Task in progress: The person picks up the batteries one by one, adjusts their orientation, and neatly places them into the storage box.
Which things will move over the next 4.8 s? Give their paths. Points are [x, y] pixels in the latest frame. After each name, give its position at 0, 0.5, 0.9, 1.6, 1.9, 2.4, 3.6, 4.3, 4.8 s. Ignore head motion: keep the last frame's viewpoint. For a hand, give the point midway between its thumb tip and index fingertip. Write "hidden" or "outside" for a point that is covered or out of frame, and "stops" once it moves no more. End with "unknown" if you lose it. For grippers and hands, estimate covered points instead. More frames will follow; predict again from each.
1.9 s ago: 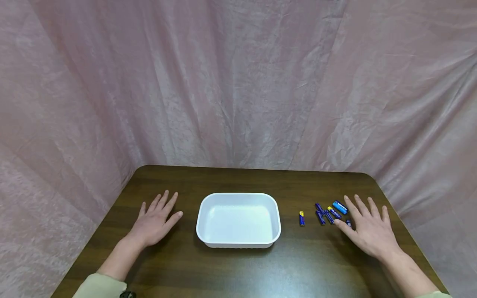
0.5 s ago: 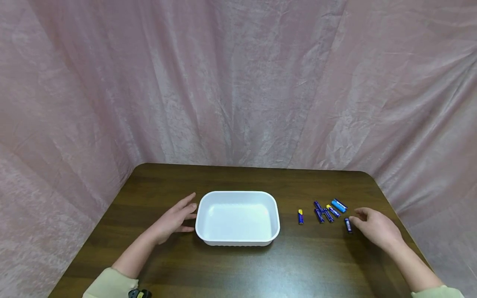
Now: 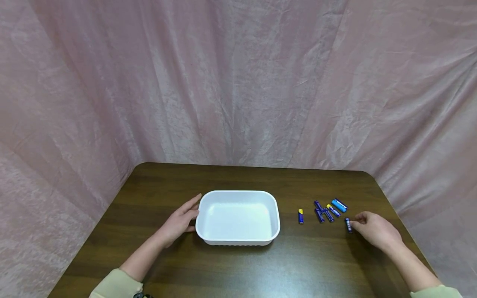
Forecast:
dark blue battery: [348, 224] [348, 224] [348, 224] [347, 223] [347, 223] [347, 223] [339, 215] [313, 197] [279, 192]
right hand: [350, 218] [348, 220] [347, 221] [345, 223] [344, 223] [348, 227] [336, 216] [308, 196] [275, 191]

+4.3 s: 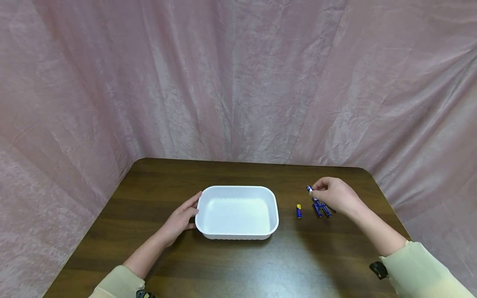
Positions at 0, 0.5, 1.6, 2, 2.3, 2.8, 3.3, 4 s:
dark blue battery: [312, 193] [279, 187] [213, 210] [208, 212] stops
right hand: [307, 192] [274, 187] [213, 211] [208, 213] [209, 213] [207, 213] [209, 210] [224, 197]

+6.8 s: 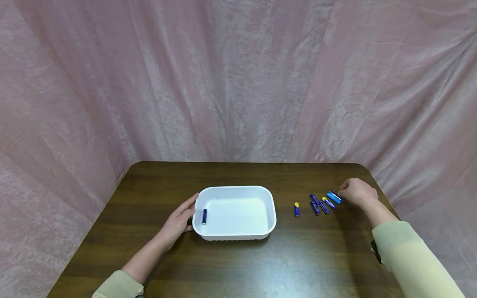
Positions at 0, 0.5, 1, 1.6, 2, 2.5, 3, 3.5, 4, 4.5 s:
dark blue battery with white lettering: [336, 195] [335, 195] [336, 195] [337, 193] [336, 186] [327, 182] [318, 179] [306, 178] [292, 180] [278, 182]
right hand: [337, 191] [334, 193] [333, 194] [338, 195] [334, 187] [323, 182] [313, 180] [302, 178] [289, 180] [274, 182]

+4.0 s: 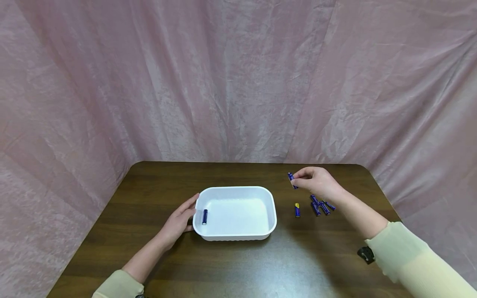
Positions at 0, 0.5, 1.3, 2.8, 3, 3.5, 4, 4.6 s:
dark blue battery with white lettering: [293, 180] [278, 182] [240, 198] [212, 212] [211, 215] stops
right hand: [289, 181] [275, 183] [237, 199] [212, 214] [210, 216] [208, 217] [208, 216] [214, 209]

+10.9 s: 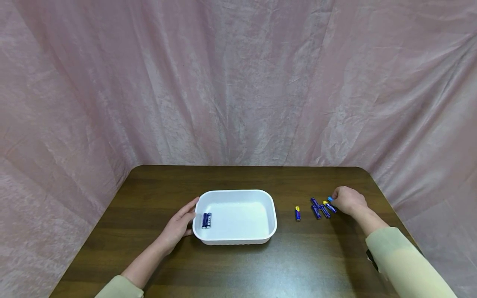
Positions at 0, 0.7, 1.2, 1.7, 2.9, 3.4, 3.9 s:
light blue battery: [333, 202] [332, 192] [320, 186] [306, 183] [255, 197] [239, 205] [228, 211]
right hand: [330, 201] [327, 191] [314, 183] [300, 182] [251, 196] [236, 205] [225, 211]

